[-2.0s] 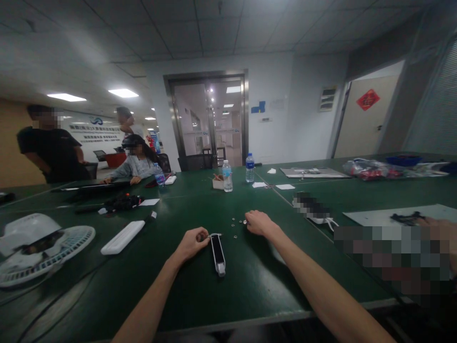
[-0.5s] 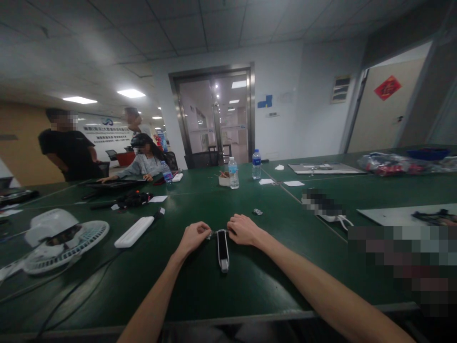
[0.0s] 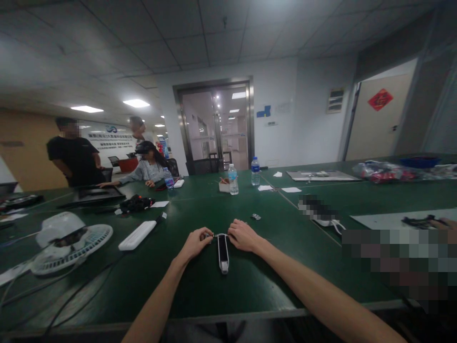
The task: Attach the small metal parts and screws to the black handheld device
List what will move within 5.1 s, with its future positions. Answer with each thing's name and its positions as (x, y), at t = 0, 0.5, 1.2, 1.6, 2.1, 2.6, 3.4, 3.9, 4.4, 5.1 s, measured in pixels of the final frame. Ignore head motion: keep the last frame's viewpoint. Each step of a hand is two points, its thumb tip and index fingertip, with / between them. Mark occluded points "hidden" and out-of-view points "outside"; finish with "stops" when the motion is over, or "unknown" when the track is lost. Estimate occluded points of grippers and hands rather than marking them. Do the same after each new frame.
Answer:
small metal bracket: (256, 216) (256, 216) (252, 215) (228, 232) (225, 232) (230, 238) stops
right hand: (229, 236)/(230, 238) (225, 235)/(226, 235) (251, 215)/(253, 216) (228, 234)/(228, 233) (224, 235)/(224, 233) (242, 238)/(241, 235) (241, 224)/(239, 225) (240, 226)/(237, 229) (237, 230)/(234, 227) (221, 229)/(219, 230)

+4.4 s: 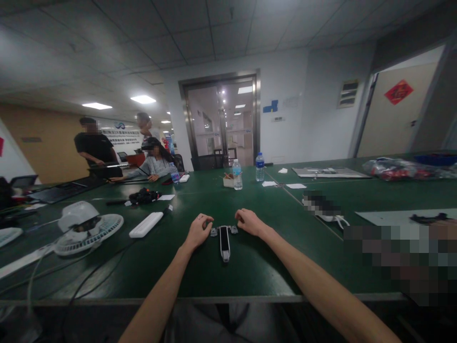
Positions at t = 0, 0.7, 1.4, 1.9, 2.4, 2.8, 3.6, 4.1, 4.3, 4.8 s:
right hand: (240, 222)/(237, 220) (225, 221)/(223, 221) (235, 221)/(232, 223) (234, 222)/(232, 225) (234, 225)/(231, 227) (236, 228)/(232, 227) (233, 228)/(231, 227) (231, 227)/(229, 224) (233, 225)/(231, 221) (246, 215)/(246, 217)

